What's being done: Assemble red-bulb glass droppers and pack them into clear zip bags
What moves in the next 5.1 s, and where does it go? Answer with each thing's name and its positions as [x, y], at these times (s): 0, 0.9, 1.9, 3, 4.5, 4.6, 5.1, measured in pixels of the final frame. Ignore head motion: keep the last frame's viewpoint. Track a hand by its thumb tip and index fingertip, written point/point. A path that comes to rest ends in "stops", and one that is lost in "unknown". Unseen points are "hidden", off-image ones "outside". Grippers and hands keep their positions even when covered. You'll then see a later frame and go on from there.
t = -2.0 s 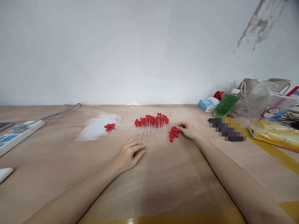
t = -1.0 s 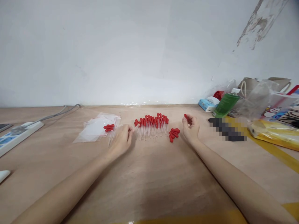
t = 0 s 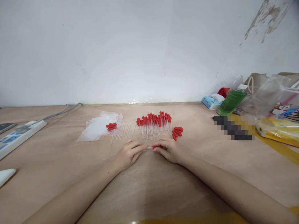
red rubber bulb: [156, 147] [155, 144] [164, 113] hidden hidden hidden hidden
clear glass dropper tube: [147, 147] [148, 145] [164, 124] hidden hidden hidden hidden
red rubber bulb: hidden hidden hidden [178, 128] [160, 147] [159, 147] [157, 151]
clear glass dropper tube: hidden hidden hidden [142, 141] [149, 147] [149, 148] [148, 152]
left hand: [143, 150]/[149, 147] [147, 150]/[151, 146] [136, 145]/[135, 146] [137, 144]/[140, 140] [138, 149]/[148, 146] [138, 150]/[149, 147] [138, 152]/[148, 151]
right hand: [155, 149]/[151, 148] [153, 146]/[150, 145] [164, 110]/[165, 111] [178, 128]/[179, 128] [158, 148]/[155, 148] [158, 149]/[154, 149] [157, 154]/[153, 152]

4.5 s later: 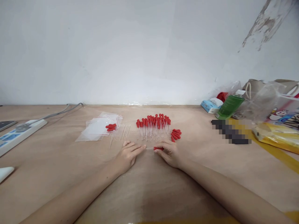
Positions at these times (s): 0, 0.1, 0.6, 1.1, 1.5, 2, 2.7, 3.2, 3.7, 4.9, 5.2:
red rubber bulb: [158, 149] [158, 149] [156, 153] [155, 152] [167, 117] [160, 113] hidden hidden hidden hidden hidden
clear glass dropper tube: [148, 149] [148, 149] [147, 153] [148, 152] [163, 129] [158, 125] hidden hidden hidden hidden hidden
red rubber bulb: hidden hidden hidden hidden hidden hidden [177, 130] [182, 124] hidden [157, 153] [156, 153]
clear glass dropper tube: hidden hidden hidden hidden hidden hidden hidden [128, 133] [135, 140] [149, 153] [149, 153]
left hand: [137, 150]/[147, 148] [136, 151]/[147, 148] [137, 154]/[147, 153] [142, 153]/[150, 152] [145, 154]/[149, 145] [144, 155]/[149, 147] [129, 134]/[126, 131] [130, 139]/[131, 139] [134, 140]/[135, 141] [145, 155]/[150, 154] [147, 156]/[150, 155]
right hand: [157, 150]/[153, 150] [157, 151]/[153, 151] [156, 155]/[152, 153] [155, 154]/[150, 153] [163, 117]/[162, 114] [158, 111]/[160, 108] [179, 129]/[178, 129] [183, 126]/[183, 123] unknown

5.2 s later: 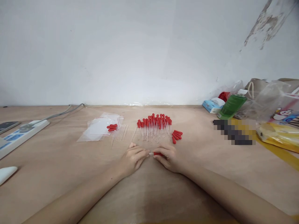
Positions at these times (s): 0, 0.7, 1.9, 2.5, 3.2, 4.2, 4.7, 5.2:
red rubber bulb: [157, 154] [167, 131] hidden hidden hidden hidden hidden hidden
clear glass dropper tube: [149, 154] [157, 138] hidden hidden hidden hidden hidden hidden
red rubber bulb: hidden hidden [178, 131] [175, 126] [159, 145] [158, 150] [164, 132] [160, 111]
clear glass dropper tube: hidden hidden [133, 135] [146, 142] [149, 144] [151, 150] [156, 141] [159, 124]
left hand: [147, 156]/[151, 155] [145, 147]/[149, 141] [130, 137]/[128, 138] [138, 144]/[145, 142] [140, 147]/[148, 143] [144, 152]/[154, 149] [150, 152]/[154, 142] [142, 148]/[142, 138]
right hand: [156, 156]/[152, 155] [162, 134]/[162, 128] [177, 129]/[176, 131] [176, 127]/[173, 125] [157, 148]/[155, 145] [156, 153]/[153, 152] [161, 136]/[160, 130] [157, 113]/[159, 111]

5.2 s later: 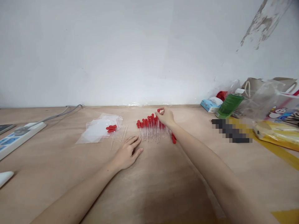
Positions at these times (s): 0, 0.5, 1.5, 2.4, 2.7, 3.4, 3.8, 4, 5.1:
red rubber bulb: hidden hidden [177, 133] [178, 129] [178, 129] [157, 145] [157, 146] [157, 146] [157, 154]
clear glass dropper tube: hidden hidden hidden hidden hidden [146, 144] [148, 147] [148, 147] [148, 154]
zip bag of red-bulb droppers: [108, 129] [108, 129] [110, 128] [116, 131] stops
left hand: [142, 149]/[142, 139] [142, 149]/[141, 139] [122, 130]/[119, 124] [140, 132]/[135, 134] [139, 131]/[134, 133] [138, 148]/[143, 146] [138, 150]/[145, 147] [138, 151]/[145, 147] [142, 156]/[150, 153]
right hand: [157, 113]/[159, 111] [174, 119]/[174, 120] [177, 131]/[175, 132] [180, 129]/[175, 129] [180, 129]/[176, 129] [160, 148]/[156, 146] [158, 149]/[155, 148] [159, 150]/[155, 148] [155, 157]/[152, 155]

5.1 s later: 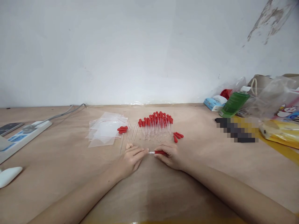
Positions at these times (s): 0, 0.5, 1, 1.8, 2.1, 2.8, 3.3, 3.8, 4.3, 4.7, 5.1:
red rubber bulb: [159, 152] [161, 143] [157, 113] hidden hidden hidden hidden hidden hidden hidden hidden
clear glass dropper tube: [150, 152] [152, 151] [155, 126] hidden hidden hidden hidden hidden hidden hidden hidden
red rubber bulb: [180, 135] [180, 135] [180, 135] [180, 135] [181, 134] [185, 124] [156, 144] [157, 147] [158, 150] [158, 151] [161, 136]
clear glass dropper tube: hidden hidden hidden hidden hidden [136, 128] [146, 143] [148, 147] [148, 150] [149, 151] [151, 143]
left hand: [143, 155]/[152, 151] [147, 156]/[151, 151] [133, 141]/[134, 138] [133, 141]/[133, 138] [136, 136]/[133, 135] [134, 131]/[133, 132] [139, 147]/[145, 143] [139, 149]/[147, 147] [142, 153]/[149, 150] [144, 154]/[152, 151] [143, 149]/[146, 139]
right hand: [157, 155]/[154, 154] [157, 146]/[157, 139] [155, 114]/[156, 112] [177, 126]/[177, 128] [179, 133]/[177, 135] [183, 127]/[181, 124] [155, 146]/[151, 144] [156, 149]/[153, 148] [155, 153]/[153, 151] [154, 154]/[152, 152] [155, 139]/[155, 132]

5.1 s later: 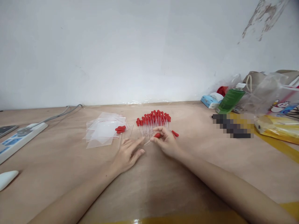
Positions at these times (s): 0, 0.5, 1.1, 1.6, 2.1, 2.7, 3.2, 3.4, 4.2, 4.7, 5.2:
red rubber bulb: [157, 135] [141, 115] hidden hidden hidden hidden hidden hidden hidden hidden hidden
clear glass dropper tube: [149, 142] [143, 128] hidden hidden hidden hidden hidden hidden hidden hidden hidden
red rubber bulb: [176, 134] [176, 134] [175, 133] [175, 133] [177, 126] [158, 147] [160, 151] [159, 152] [159, 152] [157, 150] [172, 111]
clear glass dropper tube: hidden hidden hidden hidden [133, 138] [149, 147] [151, 151] [151, 152] [151, 153] [150, 151] [168, 124]
left hand: [141, 148]/[144, 138] [131, 141]/[131, 134] [133, 145]/[134, 142] [133, 144]/[132, 143] [131, 141]/[128, 142] [141, 150]/[148, 147] [142, 153]/[150, 150] [142, 154]/[151, 151] [145, 156]/[151, 152] [147, 155]/[152, 152] [134, 143]/[135, 137]
right hand: [152, 138]/[153, 131] [139, 116]/[140, 116] [170, 125]/[169, 125] [174, 132]/[174, 136] [177, 127]/[176, 127] [158, 149]/[154, 148] [157, 153]/[156, 153] [157, 155]/[155, 154] [157, 154]/[155, 154] [155, 153]/[152, 151] [168, 112]/[169, 108]

